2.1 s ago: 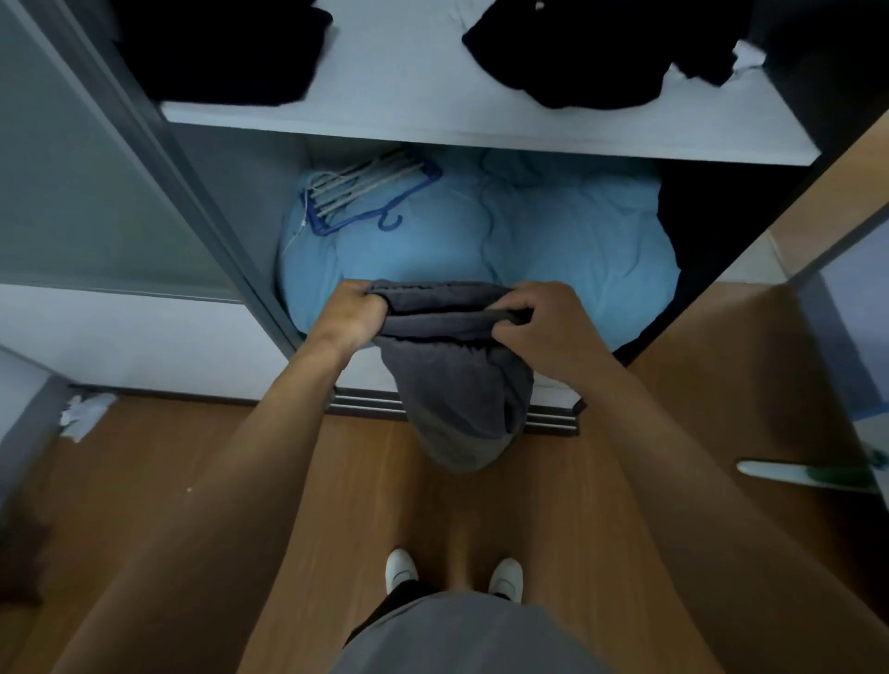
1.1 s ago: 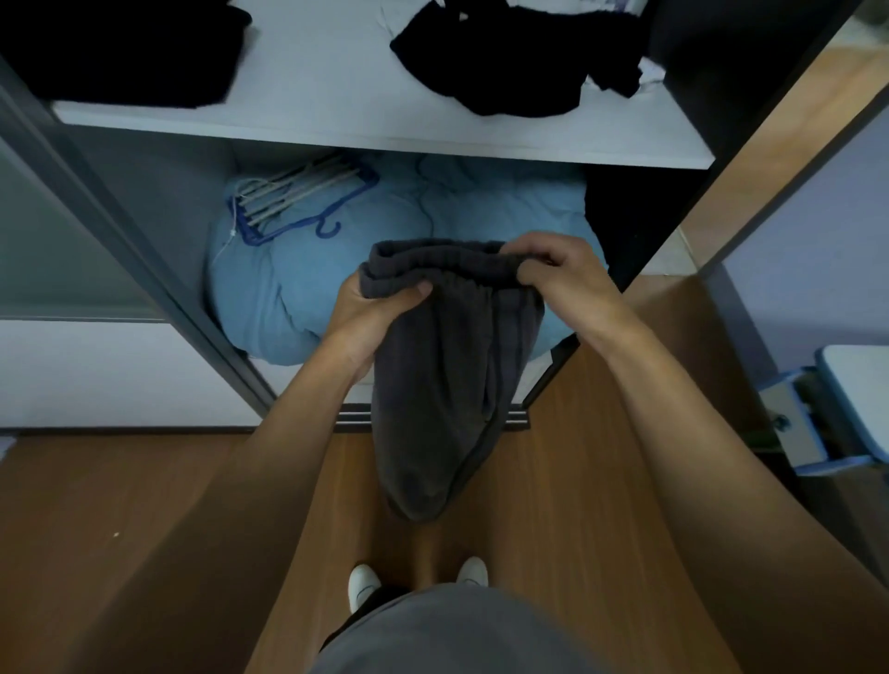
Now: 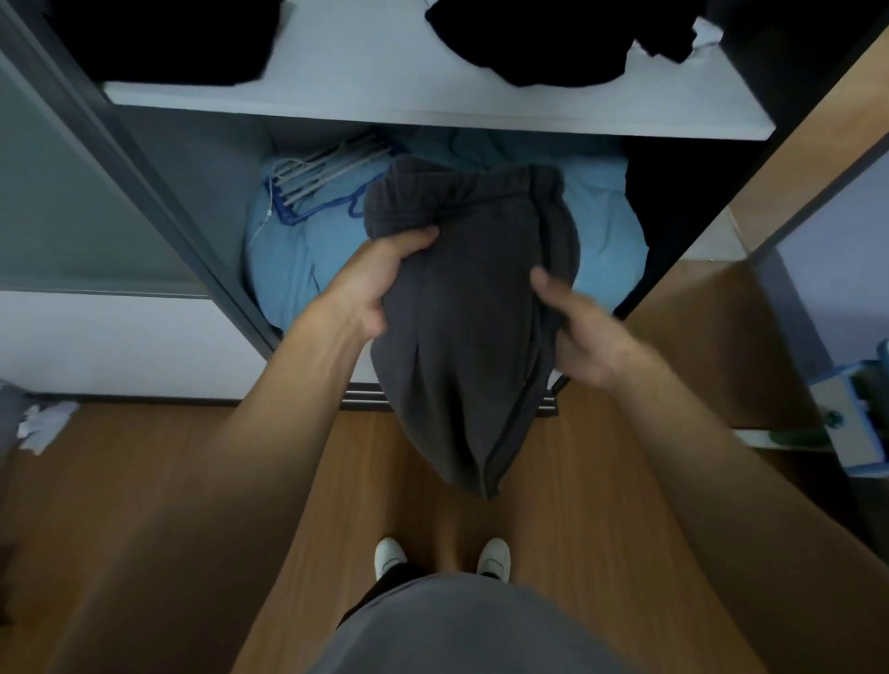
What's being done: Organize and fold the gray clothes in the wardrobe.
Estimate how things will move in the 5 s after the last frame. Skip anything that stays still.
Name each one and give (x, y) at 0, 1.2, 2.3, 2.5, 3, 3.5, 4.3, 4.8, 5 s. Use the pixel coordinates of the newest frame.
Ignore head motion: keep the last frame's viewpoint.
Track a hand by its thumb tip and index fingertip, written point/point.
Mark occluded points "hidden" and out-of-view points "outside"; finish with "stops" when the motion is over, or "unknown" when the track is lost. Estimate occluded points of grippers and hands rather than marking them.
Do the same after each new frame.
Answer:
gray sweatpants: (469, 317) (460, 347) (469, 375) (469, 353) (481, 365) (473, 381) (473, 365) (449, 341) (443, 337)
left hand: (439, 237)/(447, 246) (364, 274)/(409, 297) (415, 304)/(417, 309) (415, 272)/(416, 283) (434, 293)/(443, 294) (427, 315)/(440, 316) (405, 261)/(390, 239) (395, 252)/(405, 222) (389, 244)/(402, 214)
right hand: (527, 270)/(497, 279) (528, 290)/(510, 297) (547, 322)/(523, 318) (544, 316)/(528, 311) (554, 320)/(542, 317) (552, 314)/(533, 318) (529, 301)/(533, 275) (484, 322)/(472, 285) (476, 319)/(485, 286)

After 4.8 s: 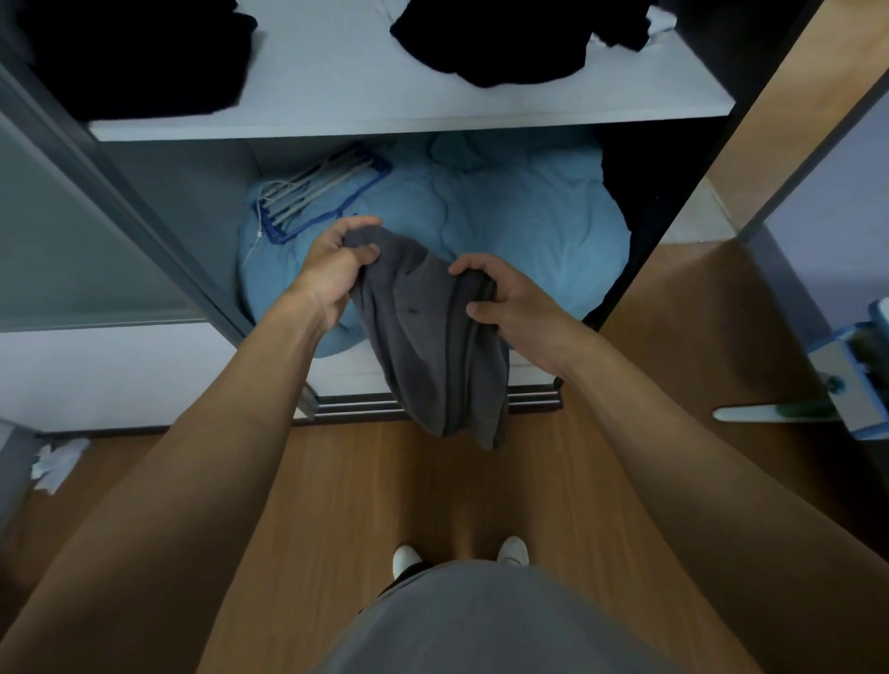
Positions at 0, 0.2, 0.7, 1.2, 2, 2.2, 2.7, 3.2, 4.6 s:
gray sweatpants: (435, 333) (429, 331) (447, 357) (465, 360) (471, 325) (492, 313) (493, 327) (456, 295) (436, 214)
left hand: (376, 255)/(383, 225) (370, 247)/(379, 217) (393, 293)/(396, 239) (406, 309)/(387, 298) (392, 282)/(385, 267) (453, 307)/(453, 298) (462, 260)/(465, 251) (443, 246)/(435, 225) (408, 210)/(423, 164)
right hand: (466, 311)/(449, 275) (458, 309)/(462, 276) (493, 299)/(489, 260) (517, 319)/(513, 291) (516, 233)/(506, 230) (544, 214)/(527, 214) (593, 232)/(584, 260) (502, 273)/(501, 274) (497, 189)/(466, 187)

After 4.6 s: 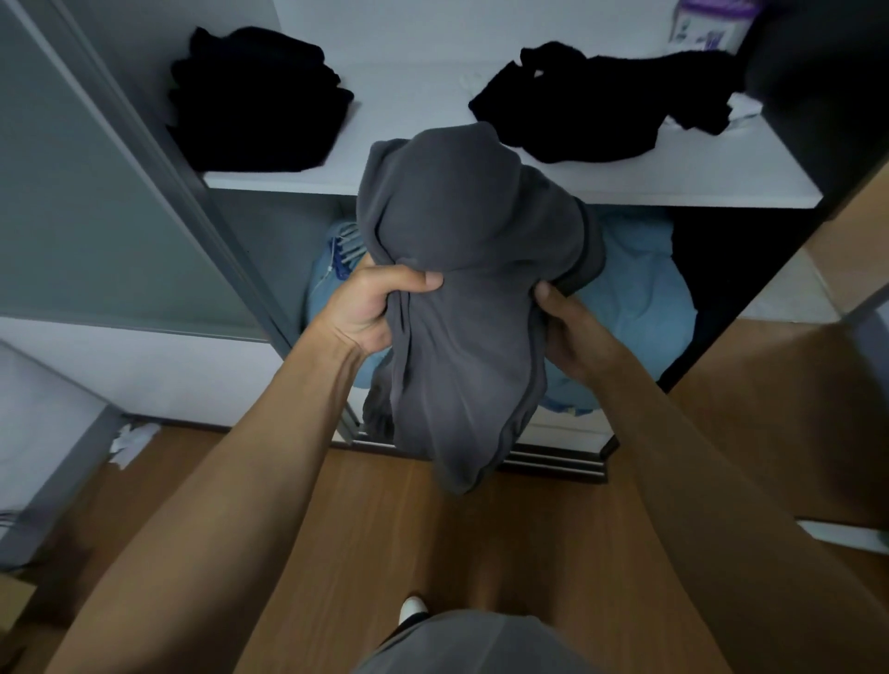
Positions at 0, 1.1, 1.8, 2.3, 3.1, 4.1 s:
gray sweatpants: (465, 292) (484, 379) (432, 410) (436, 360) (319, 174) (409, 118)
left hand: (437, 288)/(456, 247) (435, 345)/(436, 320) (387, 315)/(404, 330) (368, 390)/(413, 446) (299, 207)/(329, 195) (371, 99)/(366, 99)
right hand: (526, 277)/(504, 265) (533, 254)/(514, 262) (459, 384)/(463, 369) (459, 308)/(485, 301) (392, 122)/(382, 145) (435, 60)/(451, 79)

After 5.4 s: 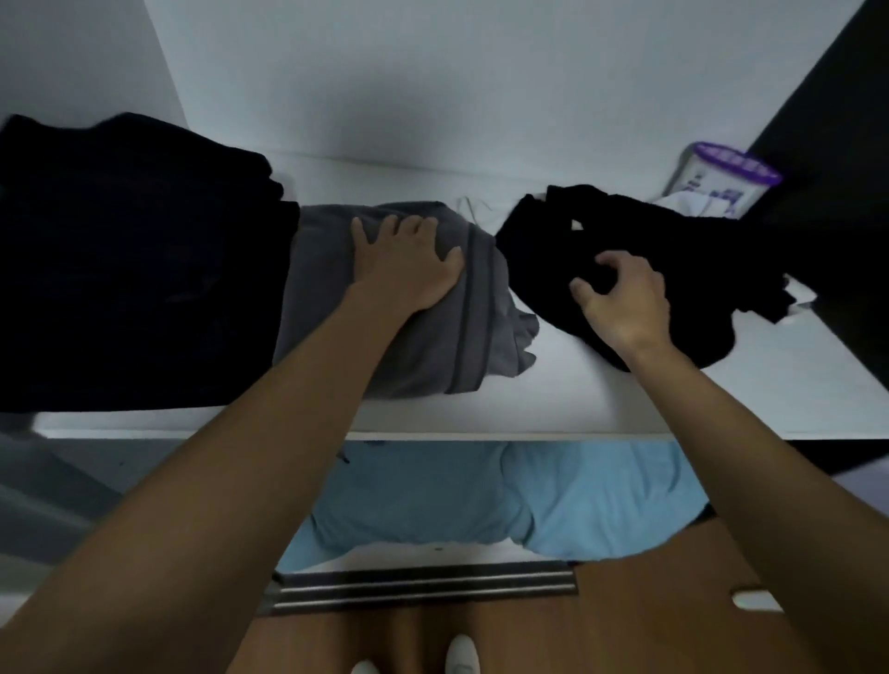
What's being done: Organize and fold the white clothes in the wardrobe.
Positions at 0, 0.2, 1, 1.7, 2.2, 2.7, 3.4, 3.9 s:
black long-sleeve shirt: (632, 271) (631, 269) (769, 345) (813, 383) outside outside outside outside
left hand: (455, 249)/(431, 219) (469, 244)/(469, 207) (719, 328)/(756, 334) (869, 327)/(825, 290) outside outside outside outside
right hand: (572, 282)/(594, 264) (601, 304)/(619, 297) (805, 329)/(779, 342) outside (823, 663)/(819, 642) outside outside outside

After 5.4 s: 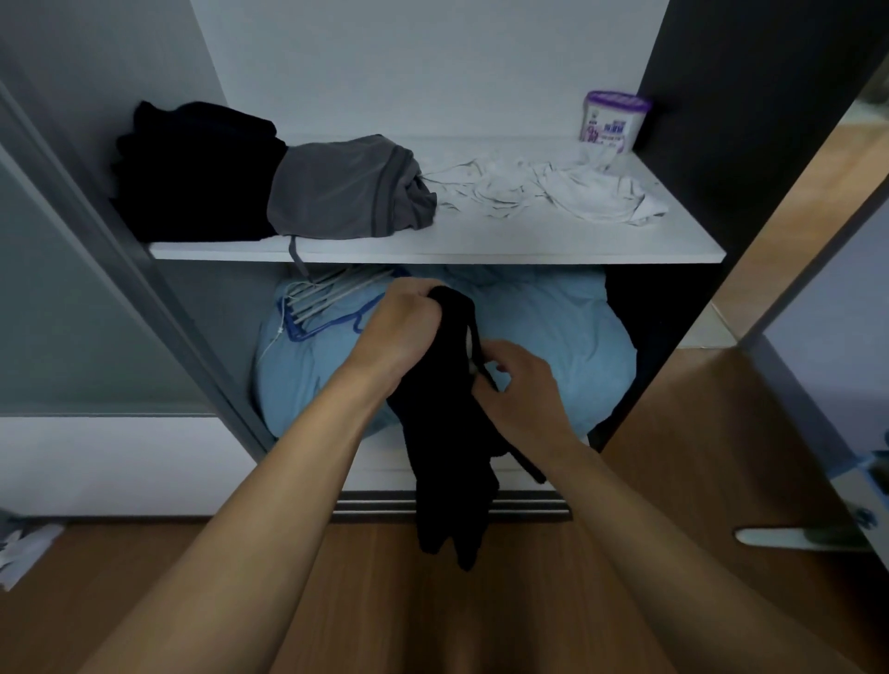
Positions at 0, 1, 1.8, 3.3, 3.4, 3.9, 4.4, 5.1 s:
black long-sleeve shirt: (447, 410) (462, 485) (475, 474) (465, 492) (463, 493) (457, 497) (429, 530) (467, 485)
left hand: (435, 317)/(460, 322) (392, 398)/(398, 402) (392, 411)/(388, 427) (472, 428)/(458, 461) (484, 442)/(468, 465) (455, 433)/(457, 447) (453, 429)/(450, 424) (417, 460)/(418, 464)
right hand: (473, 373)/(466, 358) (511, 475)/(509, 470) (553, 400)/(561, 418) (498, 407)/(477, 434) (495, 406)/(479, 430) (483, 426)/(488, 399) (464, 432)/(466, 434) (460, 411)/(476, 418)

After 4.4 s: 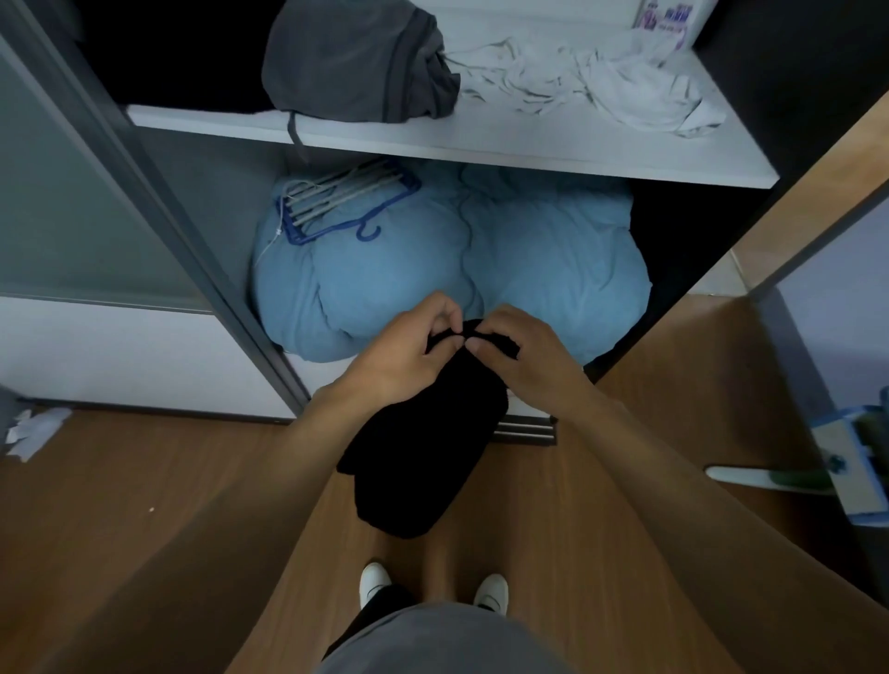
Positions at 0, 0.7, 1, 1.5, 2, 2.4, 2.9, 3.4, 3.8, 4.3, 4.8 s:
black long-sleeve shirt: (426, 434) (469, 395) (480, 386) (453, 402) (459, 361) (475, 390) (490, 446) (480, 450) (465, 444) (478, 424) (477, 400)
left hand: (459, 338)/(457, 331) (418, 368)/(419, 371) (428, 390)/(431, 395) (372, 332)/(382, 332) (393, 299)/(400, 299) (404, 346)/(413, 345) (379, 434)/(388, 445) (359, 376)/(371, 365) (425, 364)/(406, 382) (442, 353)/(461, 371) (485, 345)/(485, 338)
right hand: (471, 341)/(472, 345) (470, 317)/(488, 324) (498, 296)/(507, 312) (549, 339)/(552, 333) (543, 332)/(530, 337) (496, 316)/(520, 349) (494, 350)/(505, 373) (469, 438)/(485, 408) (448, 395)/(462, 398) (447, 355)/(494, 349) (549, 325)/(518, 337)

